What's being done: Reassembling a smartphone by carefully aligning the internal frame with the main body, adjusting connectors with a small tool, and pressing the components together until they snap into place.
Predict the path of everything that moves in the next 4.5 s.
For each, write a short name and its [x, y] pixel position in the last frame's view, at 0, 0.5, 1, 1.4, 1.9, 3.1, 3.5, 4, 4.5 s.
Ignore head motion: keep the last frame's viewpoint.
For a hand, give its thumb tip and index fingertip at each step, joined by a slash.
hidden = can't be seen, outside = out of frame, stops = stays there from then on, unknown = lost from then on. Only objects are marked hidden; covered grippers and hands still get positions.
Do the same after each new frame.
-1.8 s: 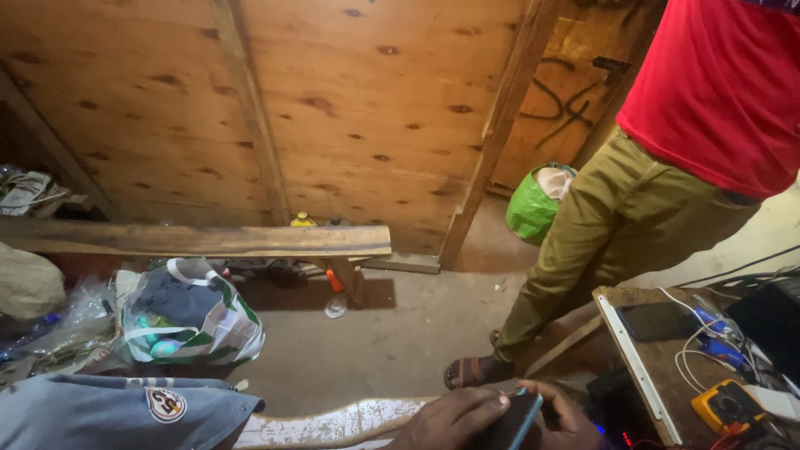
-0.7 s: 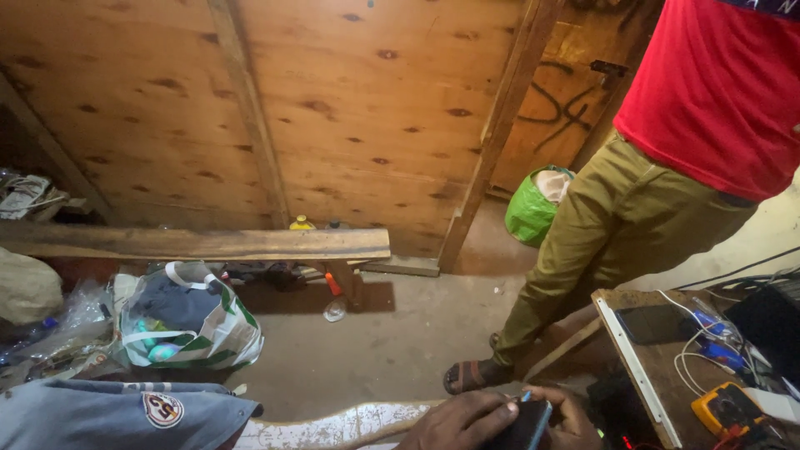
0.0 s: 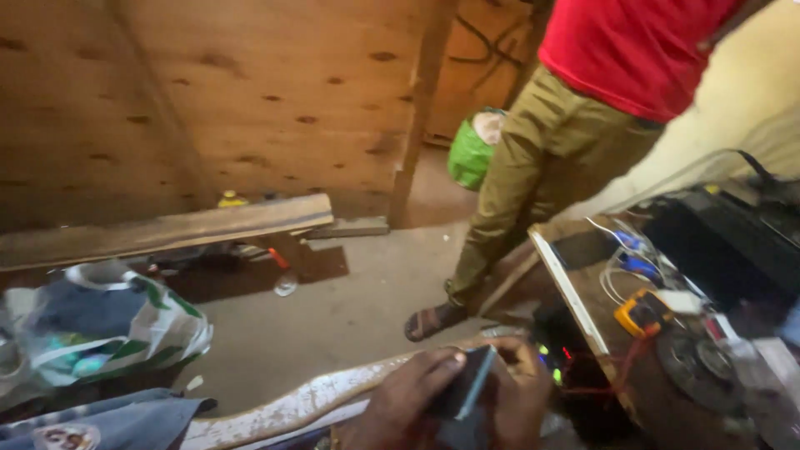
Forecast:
light blue opened smartphone: [465, 384] [451, 371] [438, 370] [438, 365] [432, 369] [434, 364] [439, 365] [456, 378] [452, 381]
gray phone back cover: hidden hidden [453, 393] [452, 394] [454, 414] [459, 420] [462, 424] [475, 426] [473, 424]
left hand: [452, 415]/[460, 363] [434, 399]/[446, 355] [430, 400]/[458, 349] [437, 399]/[456, 368] [442, 400]/[444, 367] [448, 399]/[443, 373] [451, 402]/[446, 373] [467, 412]/[467, 373] [463, 414]/[464, 378]
right hand: [485, 353]/[484, 348] [461, 359]/[478, 355] [495, 365]/[482, 360] [499, 362]/[486, 357] [552, 358]/[544, 353] [519, 387]/[513, 381] [528, 399]/[537, 406] [497, 388]/[497, 385] [516, 406]/[511, 405]

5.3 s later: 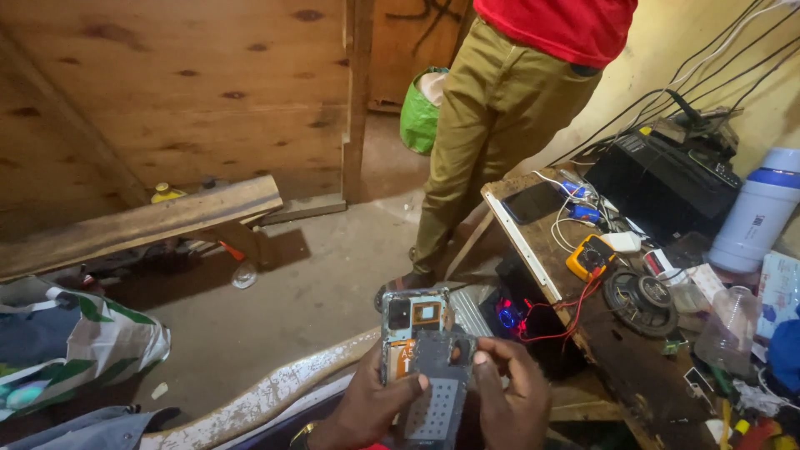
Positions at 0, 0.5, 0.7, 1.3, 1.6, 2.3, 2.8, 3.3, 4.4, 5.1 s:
light blue opened smartphone: [411, 342] [403, 335] [402, 330] [413, 330] [412, 328] [419, 339] [404, 326] [428, 344] [447, 356] [412, 325]
gray phone back cover: [438, 392] [431, 388] [430, 387] [438, 384] [438, 383] [439, 376] [435, 383] [447, 380] [459, 388] [441, 383]
left hand: [428, 377]/[423, 345] [421, 370]/[420, 339] [419, 365]/[418, 336] [433, 363]/[431, 330] [431, 361]/[426, 333] [428, 371]/[429, 337] [425, 361]/[421, 334] [443, 374]/[447, 339] [440, 384]/[455, 334] [431, 357]/[427, 330]
right hand: [482, 359]/[477, 347] [499, 348]/[487, 352] [482, 365]/[494, 327] [470, 369]/[470, 367] [484, 374]/[473, 360] [470, 366]/[467, 368] [472, 372]/[465, 364] [475, 374]/[471, 367] [466, 363]/[471, 367] [487, 383]/[482, 362]

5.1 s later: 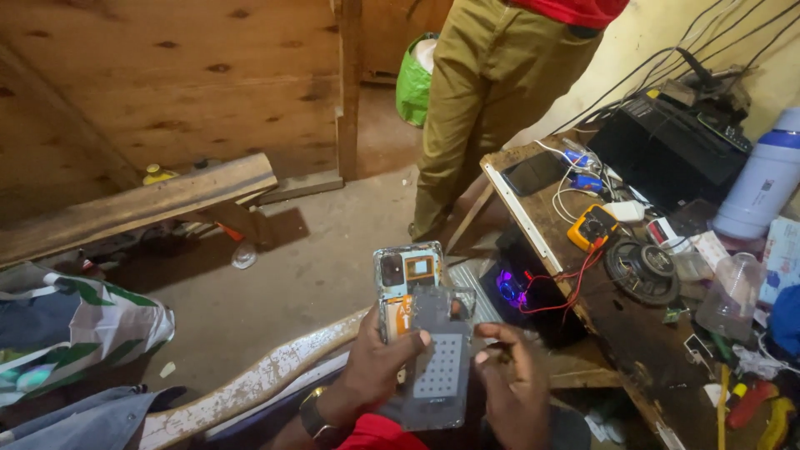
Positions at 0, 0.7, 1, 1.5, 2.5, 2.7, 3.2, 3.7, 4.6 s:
light blue opened smartphone: [409, 301] [436, 329] [438, 329] [444, 321] [508, 291] [522, 294] [533, 308] [544, 320] [553, 313]
gray phone back cover: [439, 359] [496, 370] [497, 370] [516, 360] [559, 359] [561, 363] [593, 352] [639, 324] [639, 324]
left hand: [428, 333]/[425, 306] [396, 303]/[460, 301] [397, 300]/[466, 298] [396, 280]/[479, 291] [469, 251]/[544, 283] [489, 254]/[555, 287] [515, 275]/[562, 312] [537, 297]/[564, 321] [541, 284]/[582, 326]
right hand: [485, 358]/[480, 336] [524, 378]/[520, 372] [525, 381]/[523, 372] [547, 378]/[550, 361] [569, 384]/[586, 366] [570, 383]/[581, 364] [604, 371]/[611, 357] [624, 328]/[616, 361] [570, 347]/[582, 337]

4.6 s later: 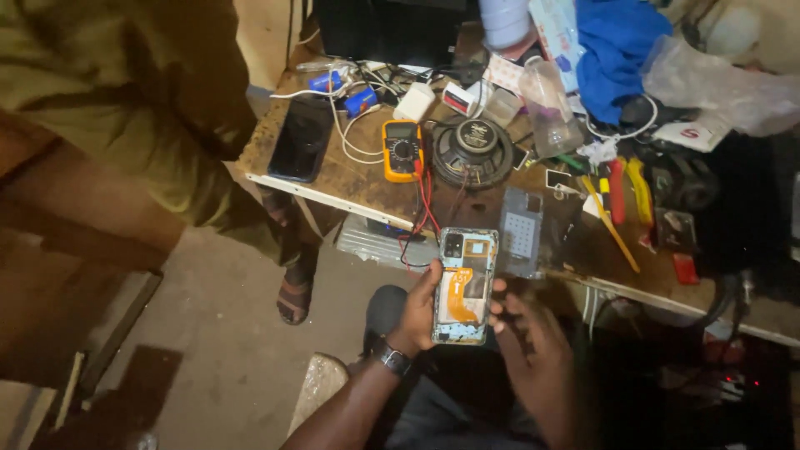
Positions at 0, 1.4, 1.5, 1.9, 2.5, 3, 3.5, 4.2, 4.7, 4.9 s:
light blue opened smartphone: [464, 286] [475, 273] stops
left hand: [433, 261]/[500, 279] [443, 242]/[516, 276] [442, 242]/[511, 270] [439, 240]/[512, 272] [441, 242]/[503, 257] [441, 243]/[500, 252] [437, 241]/[497, 249] [439, 242]/[500, 252] stops
right hand: [500, 326]/[506, 299] [511, 338]/[504, 330] [513, 338]/[507, 330] [499, 338]/[495, 326] [499, 319]/[497, 318] [501, 315]/[498, 323] [501, 317]/[496, 324] [497, 317]/[497, 310] stops

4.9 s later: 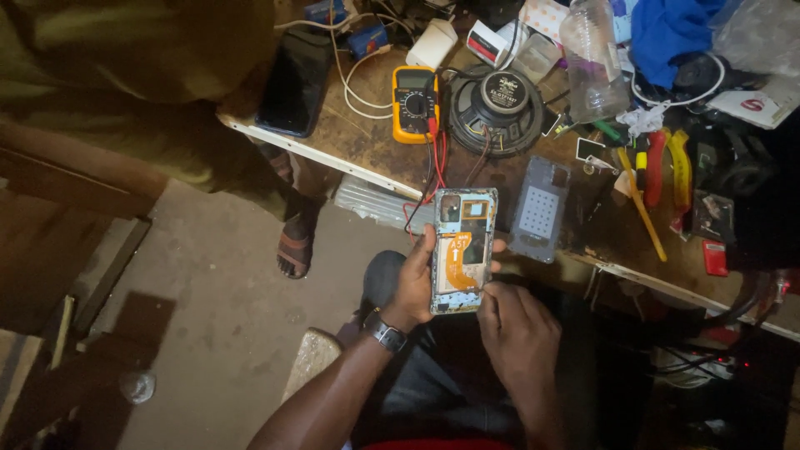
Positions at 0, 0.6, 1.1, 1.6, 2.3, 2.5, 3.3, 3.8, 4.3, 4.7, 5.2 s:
right hand: [490, 294]/[487, 292] [497, 300]/[497, 291] [486, 304]/[479, 288] [474, 292]/[479, 291] [496, 297]/[499, 290] [537, 287]/[527, 287] [495, 297]/[491, 291] [489, 295]/[487, 294] [501, 303]/[507, 308] [615, 272]/[617, 246] [490, 300]/[489, 287]

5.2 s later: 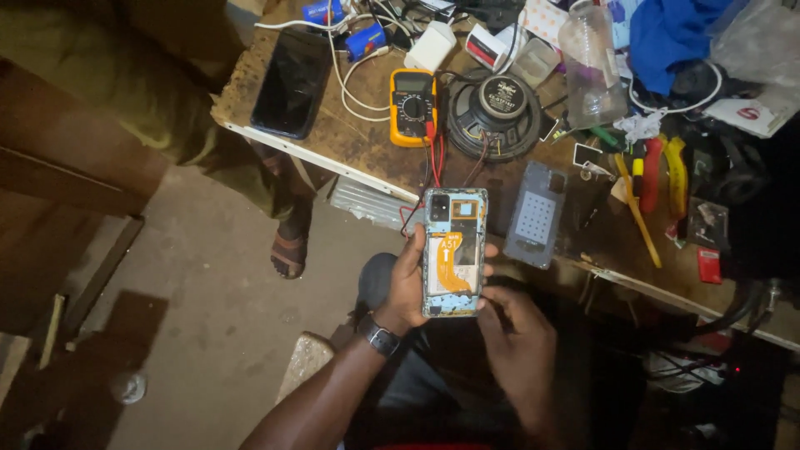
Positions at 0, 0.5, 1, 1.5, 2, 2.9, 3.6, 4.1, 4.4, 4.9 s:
light blue opened smartphone: [454, 252] [459, 256] [465, 261] [471, 266] [464, 265] [460, 264] [466, 270] [472, 278] stops
left hand: [416, 228]/[485, 240] [424, 231]/[487, 235] [436, 240]/[484, 238] [441, 238]/[500, 254] [431, 233]/[493, 245] [423, 231]/[493, 251] [431, 234]/[497, 255] [440, 241]/[505, 265] [442, 242]/[503, 259] [445, 267]/[456, 242]
right hand: [485, 305]/[483, 293] [490, 305]/[492, 288] [483, 303]/[494, 296] [493, 317]/[493, 301] [499, 321]/[493, 330] [509, 343]/[496, 335] [506, 337]/[499, 342] [523, 317]/[519, 302] [513, 291]/[503, 281] [507, 286]/[503, 292]

